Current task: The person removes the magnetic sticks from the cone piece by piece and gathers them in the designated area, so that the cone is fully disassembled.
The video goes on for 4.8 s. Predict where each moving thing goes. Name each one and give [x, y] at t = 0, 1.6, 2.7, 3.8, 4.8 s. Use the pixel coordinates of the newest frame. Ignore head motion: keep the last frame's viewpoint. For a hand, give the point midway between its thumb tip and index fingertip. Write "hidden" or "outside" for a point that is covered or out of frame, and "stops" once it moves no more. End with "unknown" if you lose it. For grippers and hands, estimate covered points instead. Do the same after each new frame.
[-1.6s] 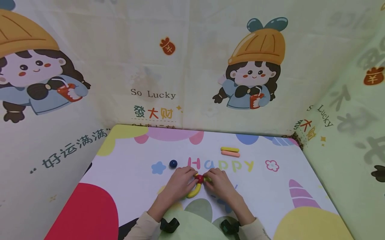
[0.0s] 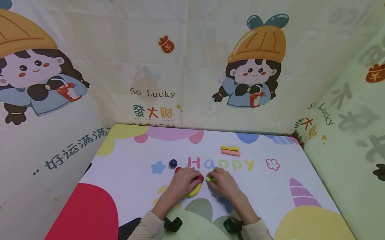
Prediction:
light green straight magnetic stick: [211, 179] [226, 158] hidden [231, 155] [231, 155]
red magnetic ball: [200, 179] [200, 180] [199, 179] hidden [204, 187]
left hand: [201, 180] [201, 181] [191, 173] [187, 173] [181, 173]
right hand: [207, 183] [227, 159] [221, 157] [190, 173] [195, 172]

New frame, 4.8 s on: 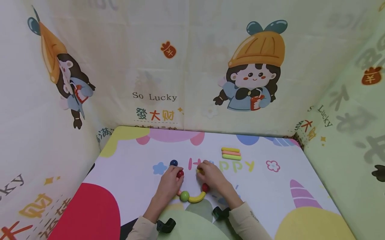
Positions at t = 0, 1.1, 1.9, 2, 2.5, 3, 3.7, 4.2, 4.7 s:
yellow curved magnetic stick: [200, 171] [210, 185] [209, 186] [209, 186] [210, 187] [210, 187] [215, 184] [222, 173] [236, 166]
green magnetic ball: [185, 196] [179, 189] stops
pink curved magnetic stick: [179, 193] [169, 189] stops
red magnetic ball: [180, 174] [162, 177] stops
left hand: [183, 175] [165, 176] [181, 176] [187, 179] [205, 188] stops
right hand: [196, 174] [213, 178] [210, 181] [209, 183] [208, 190] [207, 191] [214, 188] [223, 176] [236, 169]

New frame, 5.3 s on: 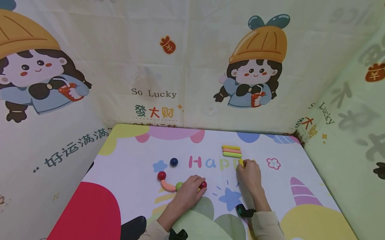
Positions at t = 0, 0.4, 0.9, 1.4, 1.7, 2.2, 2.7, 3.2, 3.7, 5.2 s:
red magnetic ball: [203, 185] [203, 185] [203, 186] [202, 185] [202, 186] [201, 186] [203, 184] [219, 165] [240, 152] [245, 152]
left hand: [206, 187] [206, 187] [199, 191] [198, 195] stops
right hand: [243, 165] [243, 163] [223, 171] [203, 183] [197, 189] [197, 190] [199, 187] [216, 167] [239, 153] [247, 153]

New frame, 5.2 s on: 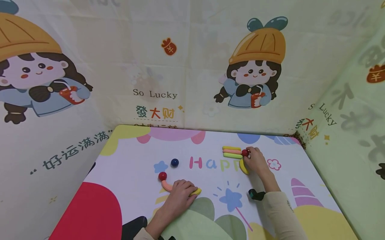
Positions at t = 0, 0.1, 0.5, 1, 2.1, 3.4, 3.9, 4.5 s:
yellow curved magnetic stick: [196, 193] [196, 193] [196, 193] [194, 193] [198, 195] [202, 193] [208, 181] [224, 169]
red magnetic ball: [162, 176] [162, 176] [162, 176] [162, 176] [168, 183] stops
right hand: [247, 154] [247, 154] [248, 153] [239, 156] [198, 192] [198, 196] [207, 185] [222, 170]

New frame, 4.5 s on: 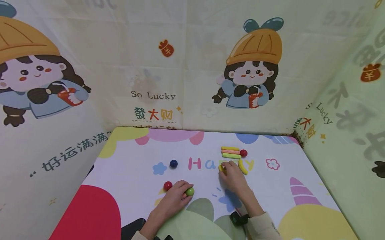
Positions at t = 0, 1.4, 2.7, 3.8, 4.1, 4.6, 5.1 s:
yellow curved magnetic stick: [223, 169] [236, 162] [237, 168] stops
green magnetic ball: [190, 191] [191, 191] [198, 187] [207, 179] [217, 168] [240, 157] [252, 157]
left hand: [192, 194] [194, 193] [193, 193] [194, 195] [191, 195] [182, 196] [182, 196]
right hand: [221, 170] [235, 164] [196, 187] [203, 182] [216, 170] [239, 159] [253, 158]

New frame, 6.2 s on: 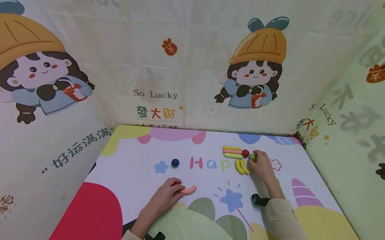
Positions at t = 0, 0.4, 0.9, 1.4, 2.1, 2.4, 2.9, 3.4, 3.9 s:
pink curved magnetic stick: [189, 191] [189, 191] [193, 188] [197, 188] [196, 191] [196, 192] [199, 191] [200, 189] [207, 179]
red magnetic ball: hidden hidden hidden hidden [188, 189] [188, 190] [187, 189] [182, 179] [177, 173]
left hand: [184, 195] [183, 194] [188, 192] [191, 191] [191, 192] [190, 192] [189, 191] [184, 182] [179, 174]
right hand: [253, 157] [254, 156] [246, 155] [214, 174] [193, 196] [193, 196] [195, 195] [199, 193] [206, 183]

